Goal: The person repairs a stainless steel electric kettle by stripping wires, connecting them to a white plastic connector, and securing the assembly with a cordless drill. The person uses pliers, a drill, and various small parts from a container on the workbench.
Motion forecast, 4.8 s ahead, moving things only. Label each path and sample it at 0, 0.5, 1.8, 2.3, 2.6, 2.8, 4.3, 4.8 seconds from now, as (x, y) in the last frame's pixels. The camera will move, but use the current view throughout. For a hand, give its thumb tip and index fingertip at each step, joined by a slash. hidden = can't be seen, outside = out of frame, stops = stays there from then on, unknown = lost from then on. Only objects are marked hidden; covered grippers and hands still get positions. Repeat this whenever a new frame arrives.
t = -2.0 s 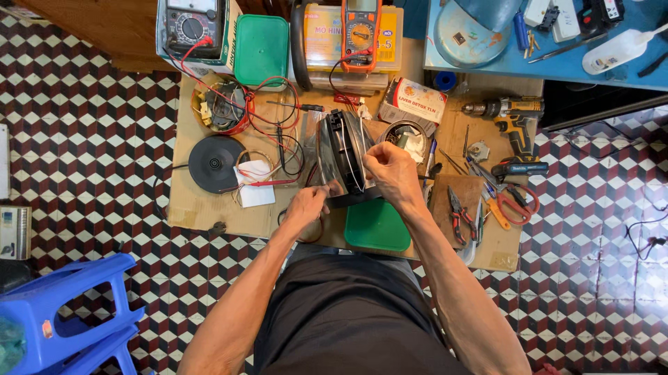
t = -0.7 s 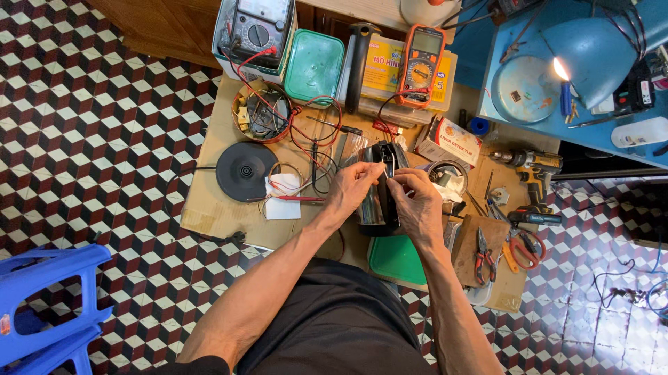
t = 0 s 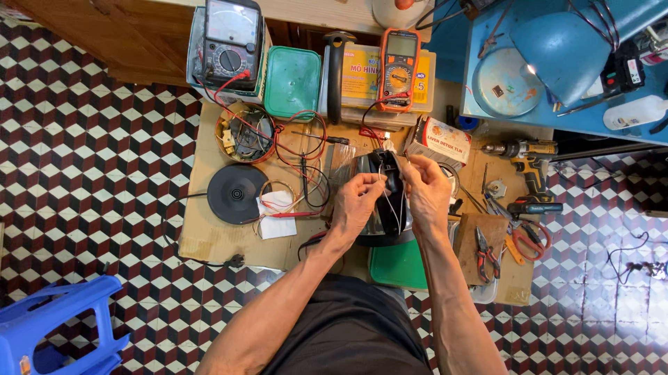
white plastic connector: hidden (399, 183) (429, 166) (424, 160) (423, 158) (424, 159) (429, 169) (422, 169)
white kettle wires: (398, 214) (418, 213) (433, 205) hidden hidden hidden (429, 212) (425, 215)
left hand: (381, 182)/(383, 181) (395, 172)/(400, 157) (424, 159)/(426, 150) (422, 159)/(421, 148) (420, 157)/(420, 146) (422, 157)/(422, 147) (423, 161)/(428, 156) (417, 157)/(423, 156)
right hand: (406, 165)/(406, 160) (435, 184)/(429, 183) (450, 170)/(442, 169) (441, 173)/(439, 169) (439, 173)/(438, 170) (441, 171)/(442, 168) (439, 178)/(432, 177) (439, 187)/(430, 187)

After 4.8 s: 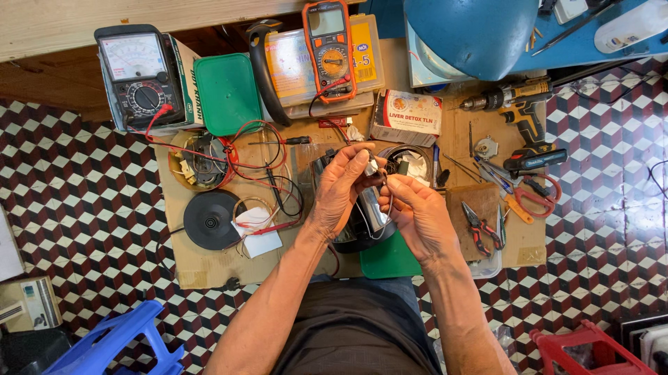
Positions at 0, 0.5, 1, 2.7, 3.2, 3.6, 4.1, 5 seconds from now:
right hand: (396, 181)/(388, 181) (394, 178)/(394, 175) (392, 179)/(388, 175) (392, 180)/(387, 177) (393, 179)/(389, 176) (390, 178)/(387, 174) (387, 176)/(387, 171) (385, 171)/(382, 167)

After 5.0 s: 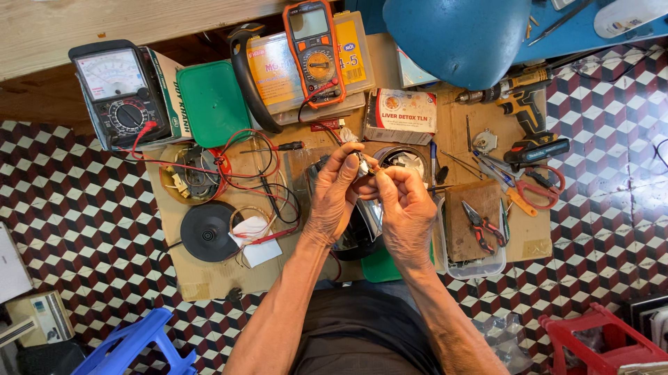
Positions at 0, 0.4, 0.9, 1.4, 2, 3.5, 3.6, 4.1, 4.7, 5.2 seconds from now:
white plastic connector: (362, 167) (364, 166) (364, 164) (365, 163) (364, 163) (412, 158) (422, 153) (433, 147) stops
white kettle wires: hidden hidden hidden hidden hidden (402, 208) (412, 201) (427, 180) stops
left hand: (350, 160)/(362, 149) (352, 158)/(362, 147) (350, 151)/(365, 151) (352, 152)/(369, 150) (356, 149)/(374, 147) (366, 187)/(361, 177) (386, 192)/(382, 181) (423, 187)/(418, 179) (412, 179)/(411, 171) (414, 182)/(412, 174)
right hand: (381, 178)/(379, 173) (383, 179)/(381, 174) (380, 176)/(380, 174) (378, 176)/(385, 176) (381, 169)/(383, 168) (426, 152)/(416, 138) (437, 143)/(425, 136) (447, 134)/(436, 132) (439, 153)/(430, 127) (449, 140)/(434, 132)

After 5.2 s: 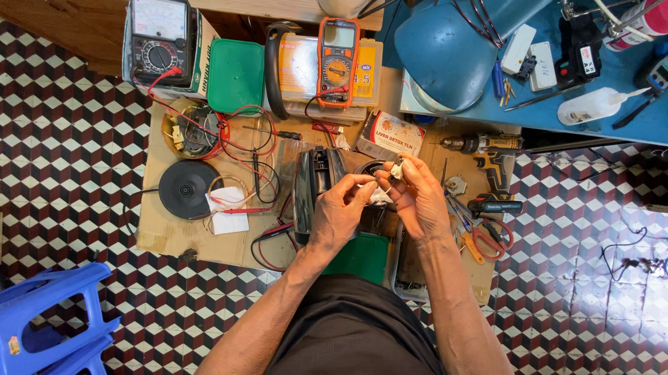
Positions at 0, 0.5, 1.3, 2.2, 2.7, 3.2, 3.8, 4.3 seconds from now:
white plastic connector: (397, 170) (391, 169) (389, 171) (390, 172) (386, 174) (388, 176) (387, 176) (383, 178)
white kettle wires: (382, 192) (381, 182) (378, 180) (378, 181) (376, 179) hidden hidden hidden
right hand: (410, 164)/(401, 155) (404, 166)/(399, 158) (402, 169)/(399, 158) (401, 172)/(401, 159) (395, 175)/(394, 153) (401, 171)/(398, 152) (398, 174)/(397, 154) (391, 176)/(391, 158)

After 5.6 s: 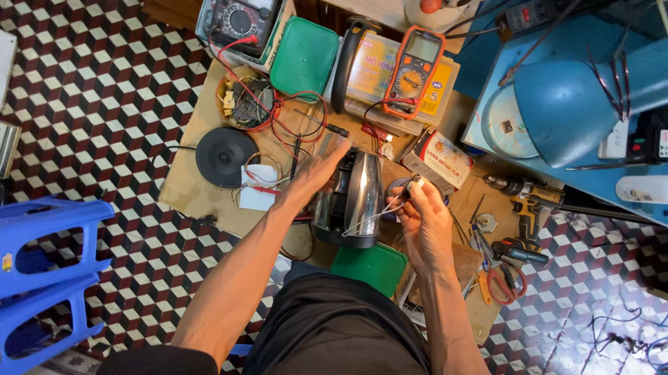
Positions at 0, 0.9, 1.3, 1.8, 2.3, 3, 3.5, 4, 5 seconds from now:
stainless steel electric kettle: (349, 197) (333, 146) (347, 164) (352, 157) (349, 145) (350, 138) (346, 138) (344, 150) (330, 173)
white plastic connector: (414, 184) (374, 180) (375, 200) (376, 184) (368, 165) (366, 155) (360, 154) (349, 169) (340, 206)
left hand: (341, 144)/(337, 175) (356, 190)/(353, 188) (374, 214)/(369, 204) (370, 198)/(373, 201) (361, 168)/(371, 170) (363, 160)/(369, 166) (359, 159)/(367, 163) (346, 176)/(357, 176) (277, 168)/(281, 159)
right hand: (419, 189)/(410, 181) (378, 190)/(377, 176) (380, 206)/(382, 195) (380, 191)/(392, 189) (375, 177)/(382, 176) (383, 166)/(382, 167) (374, 175)/(375, 169) (361, 184)/(361, 183) (352, 219)/(348, 215)

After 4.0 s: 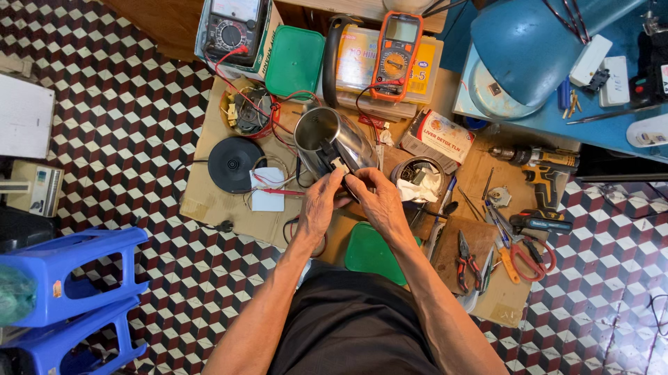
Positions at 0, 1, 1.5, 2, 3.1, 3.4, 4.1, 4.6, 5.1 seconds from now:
stainless steel electric kettle: (334, 148) (321, 171) (305, 260) (299, 242) (293, 200) (295, 199) (290, 192) (292, 191) (300, 192)
white plastic connector: (339, 166) (331, 201) (293, 283) (299, 269) (306, 207) hidden hidden hidden hidden
left hand: (336, 171)/(349, 172) (269, 169)/(274, 162) (299, 291)/(292, 271) (294, 285)/(297, 262) (304, 220)/(297, 190) (306, 222)/(301, 197) (307, 226)/(298, 201) (306, 228)/(298, 204) (320, 219)/(314, 196)
right hand: (351, 178)/(353, 179) (344, 212)/(340, 209) (308, 284)/(309, 275) (308, 268)/(312, 257) (320, 203)/(323, 188) (318, 206)/(325, 187) (359, 145)/(363, 143) (357, 146)/(364, 146) (375, 160)/(379, 163)

